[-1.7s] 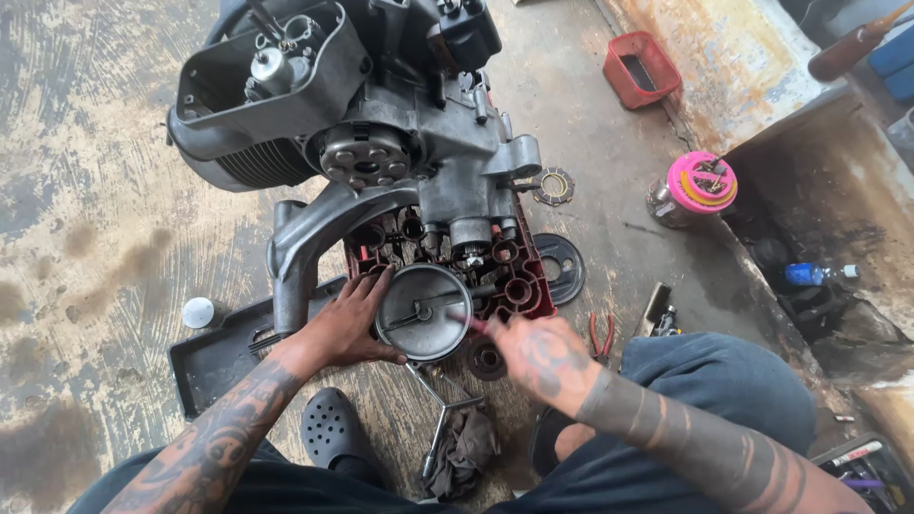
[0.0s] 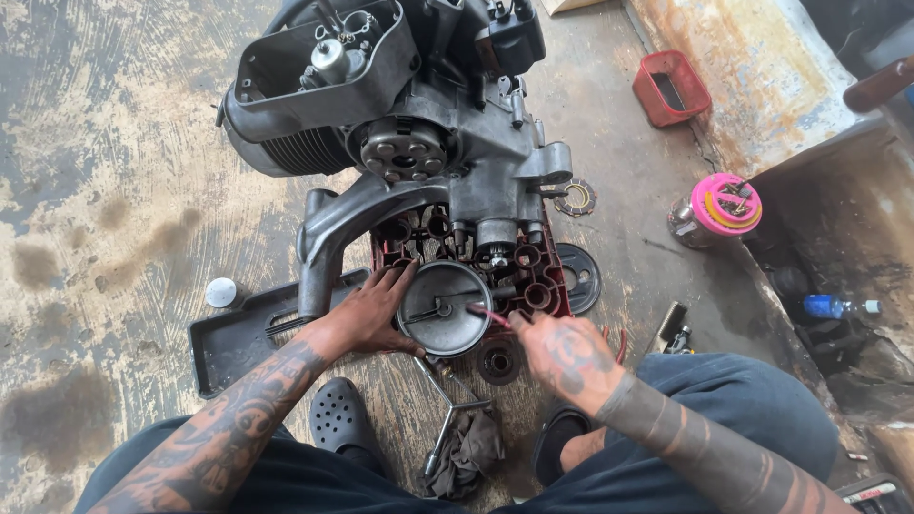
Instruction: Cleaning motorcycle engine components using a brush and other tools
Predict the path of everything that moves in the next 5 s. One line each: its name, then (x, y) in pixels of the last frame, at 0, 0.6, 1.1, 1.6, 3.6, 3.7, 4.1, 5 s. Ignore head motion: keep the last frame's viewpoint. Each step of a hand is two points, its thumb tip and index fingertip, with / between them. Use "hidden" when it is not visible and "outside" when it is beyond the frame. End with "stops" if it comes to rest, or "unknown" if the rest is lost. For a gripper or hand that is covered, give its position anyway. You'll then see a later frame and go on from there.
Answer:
red-handled brush: (500, 320) (494, 334) (504, 321) (504, 322) (489, 336) (503, 309) (496, 315) (463, 311)
right hand: (534, 340)/(512, 319) (547, 334)/(527, 319) (556, 325)/(521, 319) (538, 362)/(492, 329) (531, 341)/(515, 325) (568, 309)/(540, 294) (525, 326)/(509, 304) (484, 317)/(477, 302)

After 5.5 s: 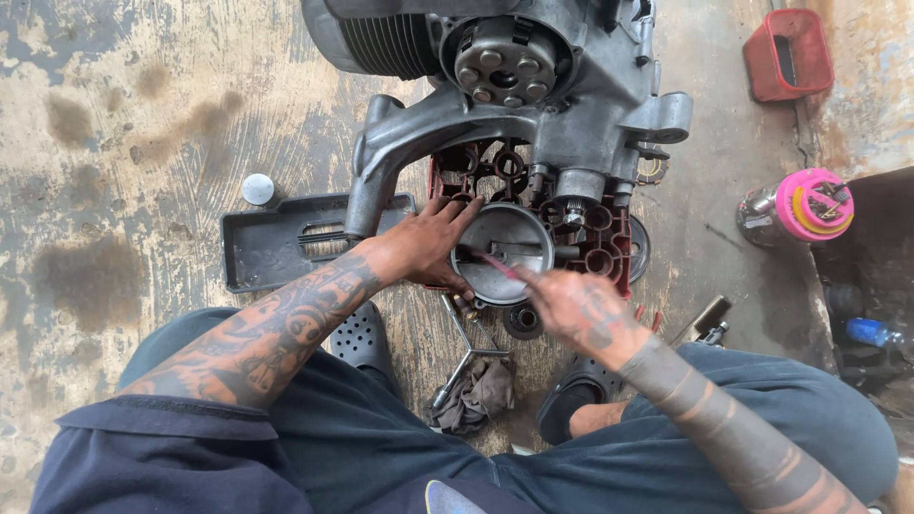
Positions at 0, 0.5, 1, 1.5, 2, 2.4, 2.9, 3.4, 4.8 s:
round silver clutch cover: (503, 254) (504, 254) (504, 257) (505, 255) (505, 254) (506, 254) (506, 256) (500, 241) (481, 288)
red-handled brush: (506, 268) (526, 269) (530, 276) (513, 277) (543, 282) (531, 299) (592, 274) (701, 368) (749, 252)
left hand: (477, 302)/(475, 199) (476, 302)/(476, 197) (478, 305)/(477, 200) (477, 306)/(479, 201) (479, 304)/(480, 199) (478, 304)/(482, 199) (472, 300)/(483, 198) (482, 237)/(475, 190) (431, 341)/(444, 248)
right hand: (535, 293)/(529, 270) (551, 288)/(544, 265) (555, 294)/(553, 281) (556, 293)/(544, 261) (560, 298)/(562, 280) (561, 300)/(563, 293) (624, 290)/(623, 284) (736, 404)/(718, 374) (715, 349)/(717, 311)

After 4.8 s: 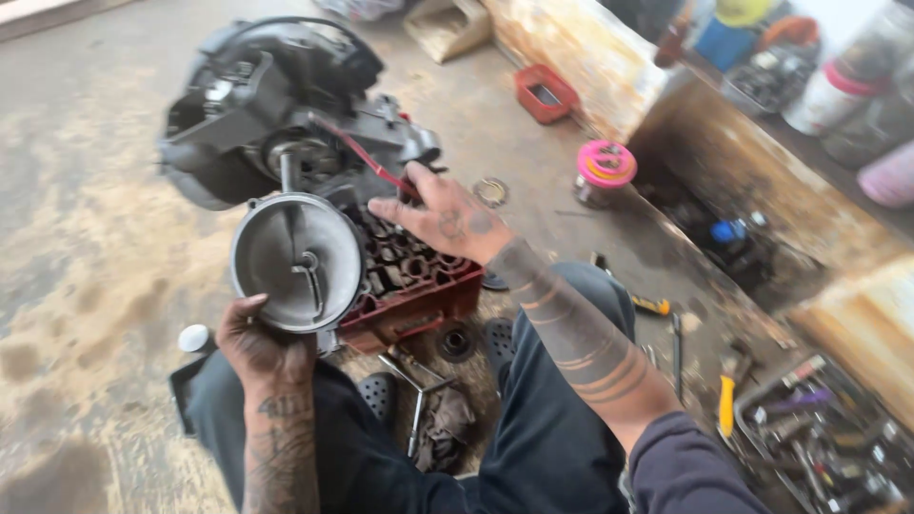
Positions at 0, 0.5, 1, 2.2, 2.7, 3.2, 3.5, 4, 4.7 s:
round silver clutch cover: (297, 264) (267, 241) (337, 252) (409, 253) (413, 253) (396, 242) (390, 239) (399, 248) (374, 238)
red-handled brush: (366, 157) (231, 121) (410, 110) (446, 201) (421, 210) (431, 191) (420, 184) (413, 192) (408, 243)
left hand: (267, 301)/(267, 253) (185, 270)/(220, 215) (255, 241)/(310, 203) (340, 227)/(406, 213) (349, 228)/(395, 224) (334, 219)/(394, 203) (321, 228)/(382, 206) (333, 229)/(389, 208) (316, 233)/(376, 203)
right hand: (376, 206)/(406, 202) (272, 148)/(264, 182) (426, 142)/(404, 131) (458, 194)/(469, 180) (425, 205)/(434, 197) (426, 183)/(448, 178) (404, 180)/(435, 178) (406, 196)/(423, 181) (400, 225)/(421, 210)

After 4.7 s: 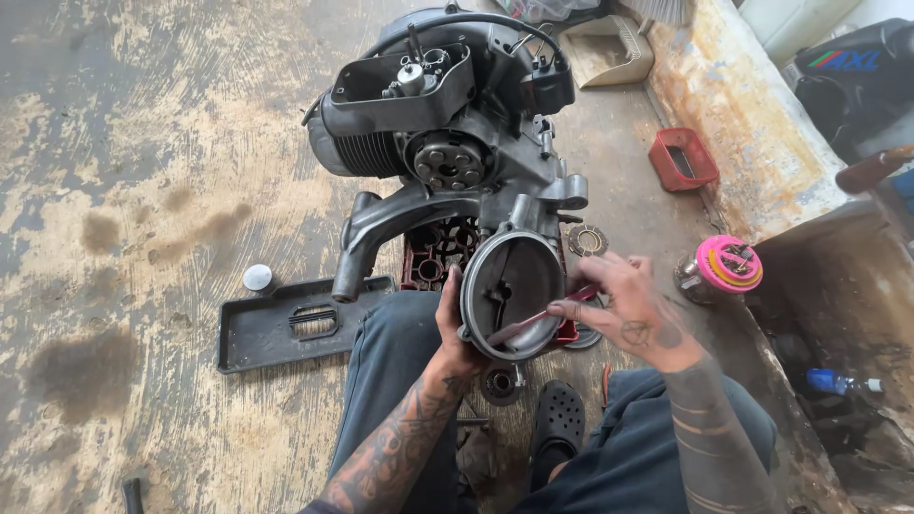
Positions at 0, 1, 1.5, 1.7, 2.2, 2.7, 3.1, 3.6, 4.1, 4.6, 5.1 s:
round silver clutch cover: (513, 296) (499, 286) (497, 288) (501, 291) (488, 282) (494, 285) (496, 286) (490, 287) (499, 288) (500, 290) (510, 298)
red-handled brush: (546, 314) (558, 297) (579, 274) (570, 292) (559, 297) (565, 291) (551, 311) (568, 287) (587, 269) (589, 265) (589, 257)
left hand: (456, 267)/(527, 257) (429, 272)/(492, 247) (420, 260)/(484, 244) (431, 268)/(487, 253) (449, 294)/(456, 232) (453, 289)/(483, 239) (455, 287)/(482, 235) (441, 286)/(470, 256) (457, 286)/(481, 254) (443, 278)/(488, 258) (445, 265)/(501, 250)
right hand: (548, 293)/(571, 282) (565, 296)/(592, 287) (578, 283)/(604, 278) (582, 287)/(599, 282) (577, 297)/(589, 306) (579, 298)/(599, 298) (578, 301)/(596, 295) (587, 282)/(603, 287) (598, 270)/(617, 272) (598, 265)/(613, 268) (601, 257)/(620, 256)

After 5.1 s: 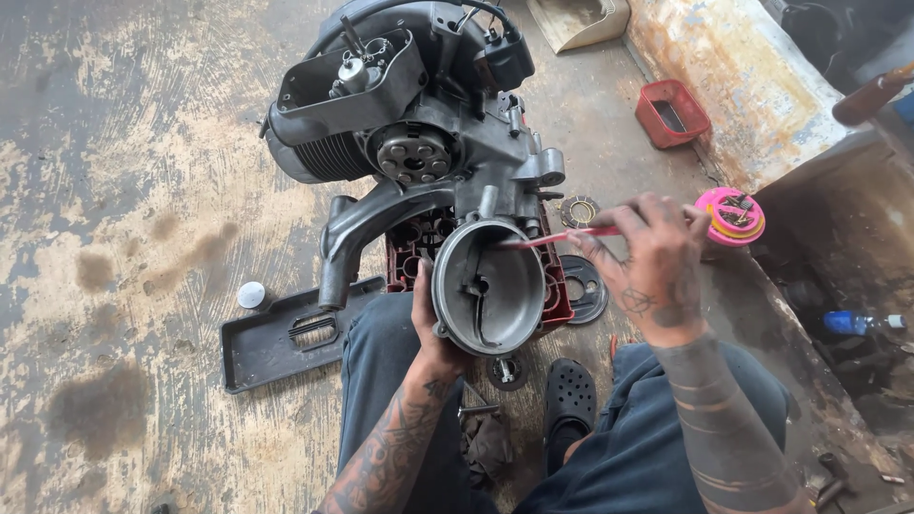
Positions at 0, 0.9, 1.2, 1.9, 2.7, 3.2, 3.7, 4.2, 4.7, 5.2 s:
round silver clutch cover: (488, 288) (505, 298) (506, 301) (455, 269) (486, 284) (478, 279) (481, 282) (478, 284) (469, 279) (470, 281)
red-handled brush: (560, 237) (551, 238) (564, 235) (517, 303) (557, 271) (553, 250) (529, 248) (522, 277) (517, 274) (528, 252)
left hand: (415, 264)/(474, 239) (435, 265)/(505, 252) (437, 261)/(507, 250) (403, 285)/(422, 244) (419, 254)/(469, 237) (405, 258)/(454, 234) (405, 263)/(461, 239) (405, 267)/(470, 248) (406, 282)/(448, 254) (404, 289)/(447, 255)
right hand: (572, 235)/(591, 232) (553, 243)/(576, 234) (567, 239)/(593, 226) (533, 288)/(544, 294) (562, 267)/(582, 261) (556, 257)/(579, 253) (552, 254)/(568, 267) (549, 269)/(569, 271) (548, 269)/(563, 270) (546, 258)/(560, 258)

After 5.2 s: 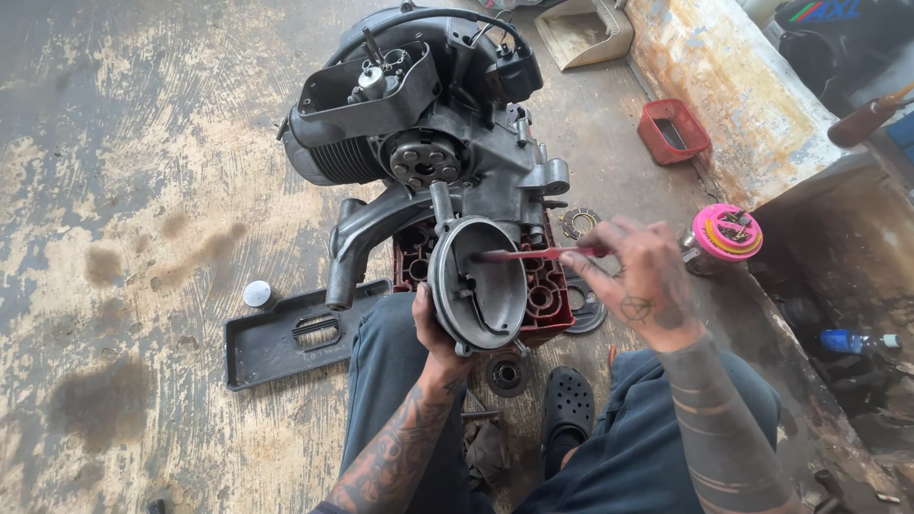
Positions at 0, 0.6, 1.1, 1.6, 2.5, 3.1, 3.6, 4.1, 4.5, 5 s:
round silver clutch cover: (478, 283) (479, 287) (481, 284) (477, 283) (474, 284) (483, 289) (488, 288) (523, 310) (509, 336) (423, 373)
red-handled brush: (537, 254) (518, 279) (539, 279) (532, 298) (542, 301) (546, 303) (561, 271) (538, 270) (525, 307) (497, 350)
left hand: (415, 287)/(457, 257) (411, 285)/(458, 264) (414, 277)/(462, 253) (409, 272)/(454, 251) (396, 282)/(436, 251) (455, 310)/(458, 235) (434, 258)/(488, 237) (468, 257)/(529, 263) (455, 290)/(514, 292) (359, 337)/(422, 318)
right hand: (555, 260)/(568, 262) (548, 268)/(559, 278) (553, 278)/(573, 271) (552, 287)/(566, 285) (560, 295)/(575, 302) (564, 298)/(585, 292) (585, 265)/(602, 259) (565, 258)/(582, 248) (541, 286)/(555, 282) (514, 346)/(531, 347)

